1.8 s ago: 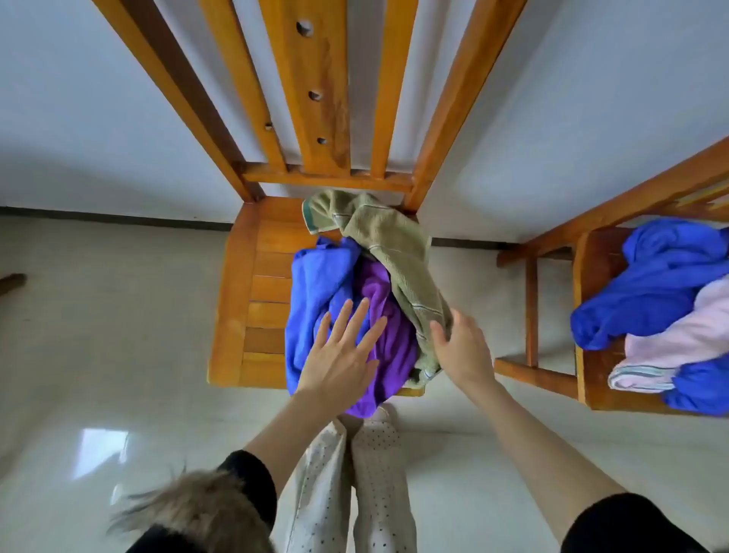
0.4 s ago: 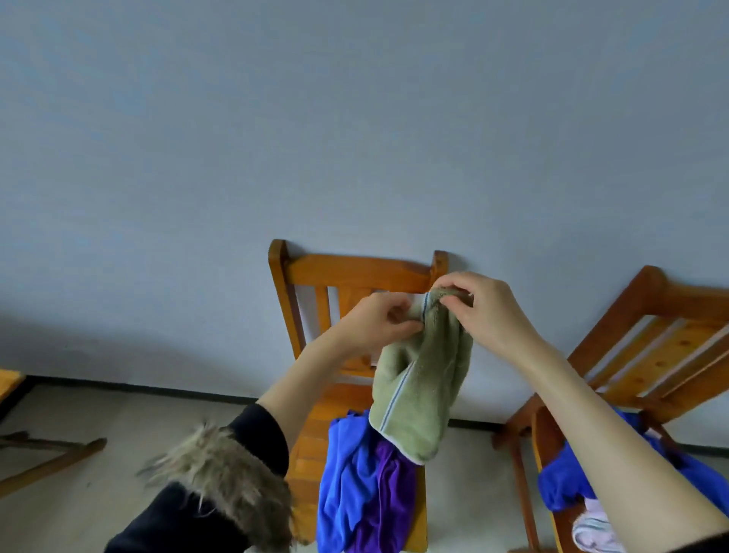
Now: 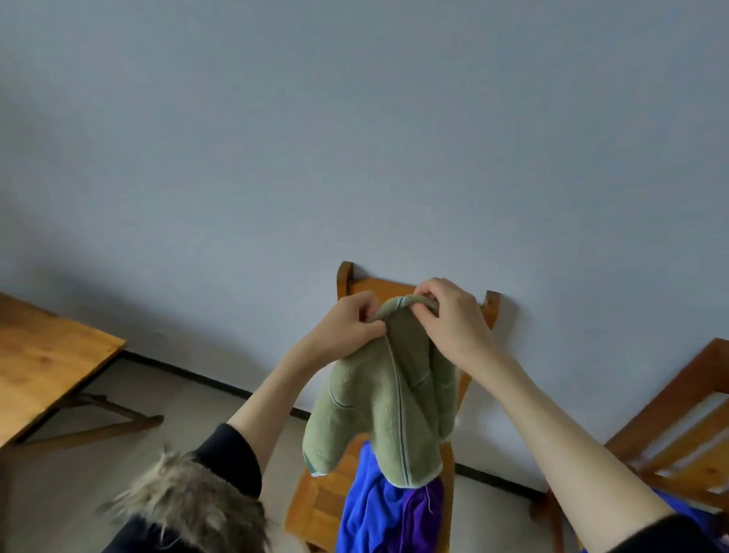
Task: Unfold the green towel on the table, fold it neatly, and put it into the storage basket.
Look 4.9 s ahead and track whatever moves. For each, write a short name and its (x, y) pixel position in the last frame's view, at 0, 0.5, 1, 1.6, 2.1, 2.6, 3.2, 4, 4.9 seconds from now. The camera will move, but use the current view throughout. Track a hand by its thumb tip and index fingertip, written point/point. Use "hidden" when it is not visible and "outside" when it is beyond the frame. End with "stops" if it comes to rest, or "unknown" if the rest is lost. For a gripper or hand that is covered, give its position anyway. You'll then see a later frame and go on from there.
green striped towel: (385, 390) (193, 411) outside outside outside outside outside outside outside
left hand: (379, 327)/(367, 321) (154, 339)/(162, 354) outside outside outside outside outside outside outside
right hand: (412, 301)/(412, 298) (192, 321)/(208, 326) outside outside outside outside outside outside outside

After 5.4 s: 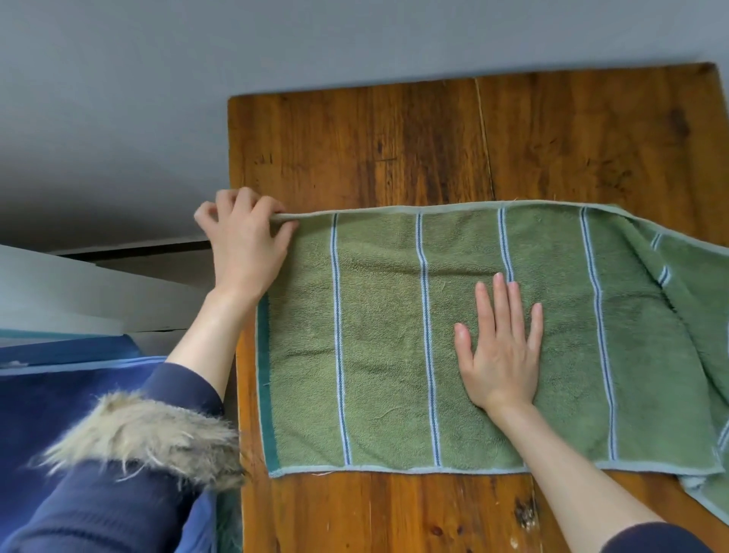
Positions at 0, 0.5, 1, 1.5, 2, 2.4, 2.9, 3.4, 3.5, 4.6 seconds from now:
green striped towel: (507, 340) (507, 339) (510, 341) (504, 342) (538, 338) (552, 336) (539, 333) (552, 336) (554, 336) (600, 355)
left hand: (287, 217)/(276, 210) (347, 265)/(331, 222) (356, 288)/(345, 241) (592, 339)/(584, 294) (589, 337)/(577, 293) (593, 337)/(580, 293) (591, 338)/(581, 293) (589, 337)/(576, 293) (590, 337)/(575, 293) (673, 254)/(671, 254)
right hand: (459, 321)/(485, 281) (457, 322)/(483, 282) (438, 326)/(456, 280) (670, 340)/(683, 303) outside outside/(722, 305) (721, 270)/(721, 291) outside outside/(722, 252) outside

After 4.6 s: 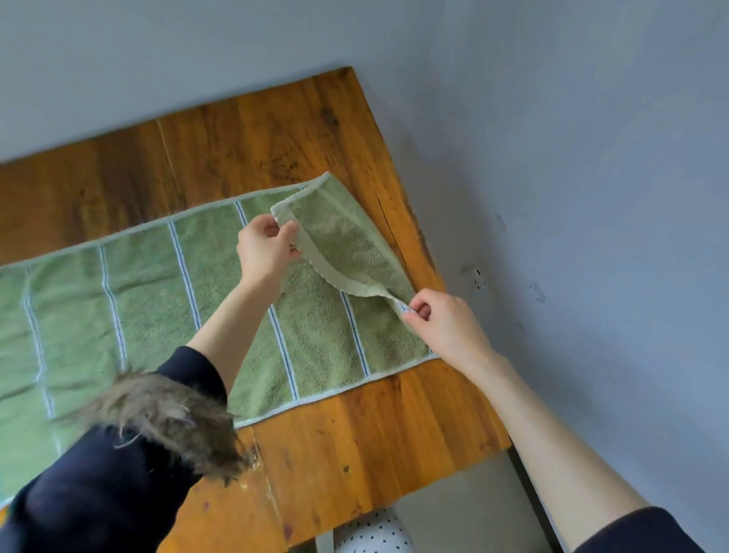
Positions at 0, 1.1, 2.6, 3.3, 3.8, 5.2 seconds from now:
green striped towel: (228, 314) outside (196, 401) (212, 402) (176, 408) (148, 404)
left hand: (289, 223)/(290, 223) outside (170, 351)/(190, 315) (94, 346)/(88, 347) (17, 358)/(21, 361) outside
right hand: (403, 311)/(407, 315) outside (251, 376)/(276, 394) (238, 250)/(255, 248) (255, 230)/(260, 220) (238, 232)/(237, 230)

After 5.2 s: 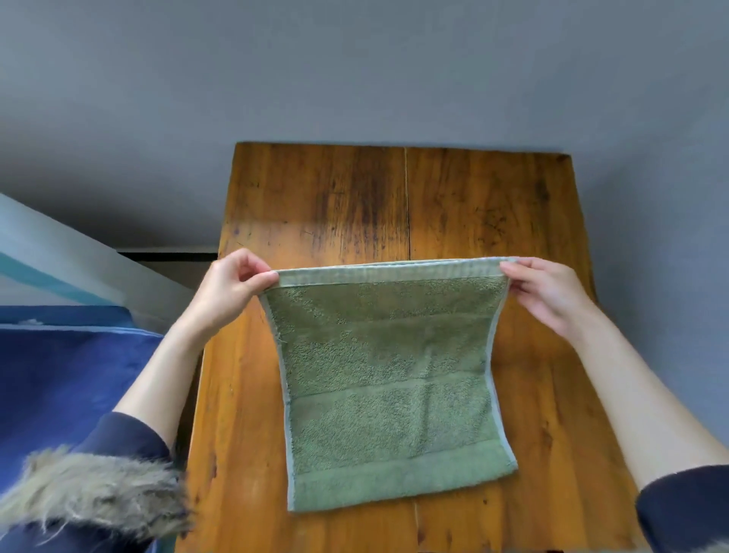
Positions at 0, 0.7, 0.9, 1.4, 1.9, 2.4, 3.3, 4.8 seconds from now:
green striped towel: (390, 376) (434, 187) (417, 230) (409, 316) (393, 182) (375, 382) (380, 356) (376, 349)
left hand: (277, 274)/(269, 278) (162, 67)/(140, 60) (160, 100)/(175, 68) (189, 151)/(209, 154) (126, 135)/(172, 108) (244, 440)/(276, 436) (269, 316)/(272, 317) (277, 374)/(265, 367)
right hand: (499, 266)/(494, 264) (716, 136)/outside outside/(717, 93) (691, 171)/(652, 170) (676, 158)/(635, 139) (508, 422)/(495, 424) (484, 317)/(486, 314) (475, 369)/(491, 358)

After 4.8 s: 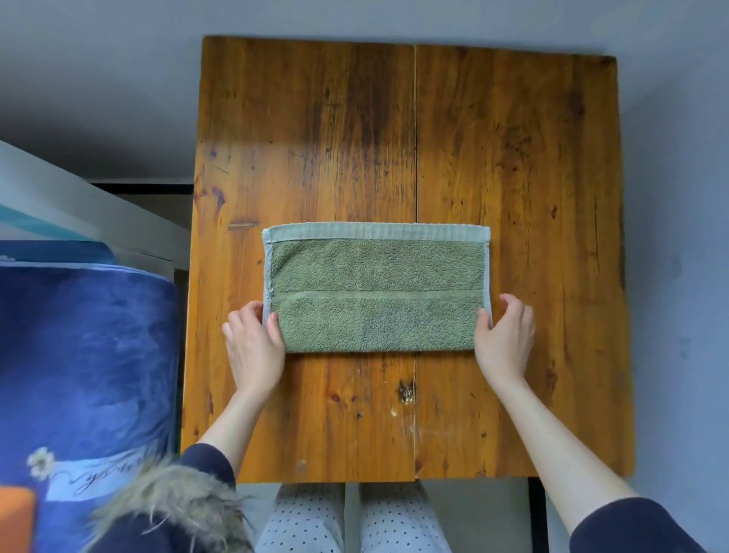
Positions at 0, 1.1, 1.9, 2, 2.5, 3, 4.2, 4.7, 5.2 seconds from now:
green striped towel: (377, 288) (371, 272) (416, 273) (414, 275) (427, 275) stops
left hand: (271, 314)/(257, 307) (266, 261)/(254, 255) (428, 259)/(425, 237) (429, 272)/(424, 250) (468, 278)/(462, 257) (409, 281)/(411, 256) (425, 266)/(426, 230) (386, 270)/(379, 244) (390, 264)/(373, 258)
right hand: (483, 309)/(501, 298) (351, 272)/(365, 236) (482, 298)/(473, 287) (486, 294)/(473, 287) (486, 297)/(469, 289) (469, 277)/(472, 291) (451, 261)/(460, 228) (490, 272)/(497, 265) (465, 274)/(469, 289)

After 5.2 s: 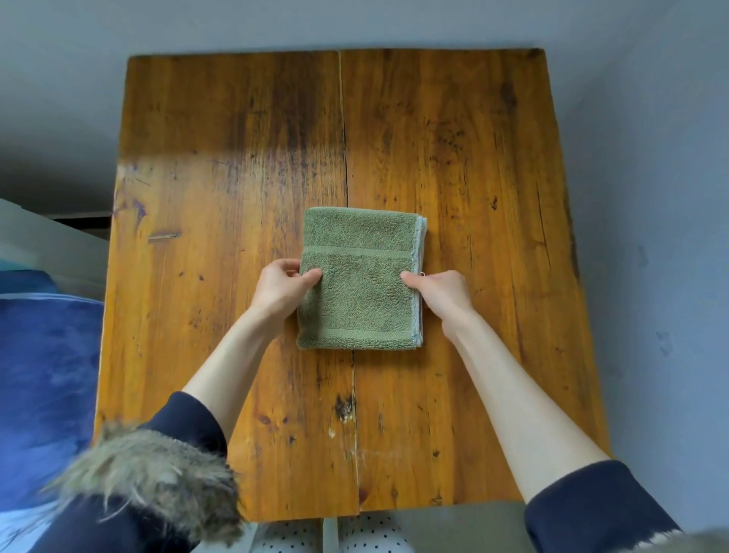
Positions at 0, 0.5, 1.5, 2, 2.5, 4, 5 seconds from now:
green striped towel: (362, 278) (350, 323) outside outside outside outside outside
left hand: (319, 267)/(306, 263) (304, 317)/(300, 308) outside outside outside outside outside
right hand: (401, 272)/(410, 290) (387, 306)/(394, 310) outside outside outside outside outside

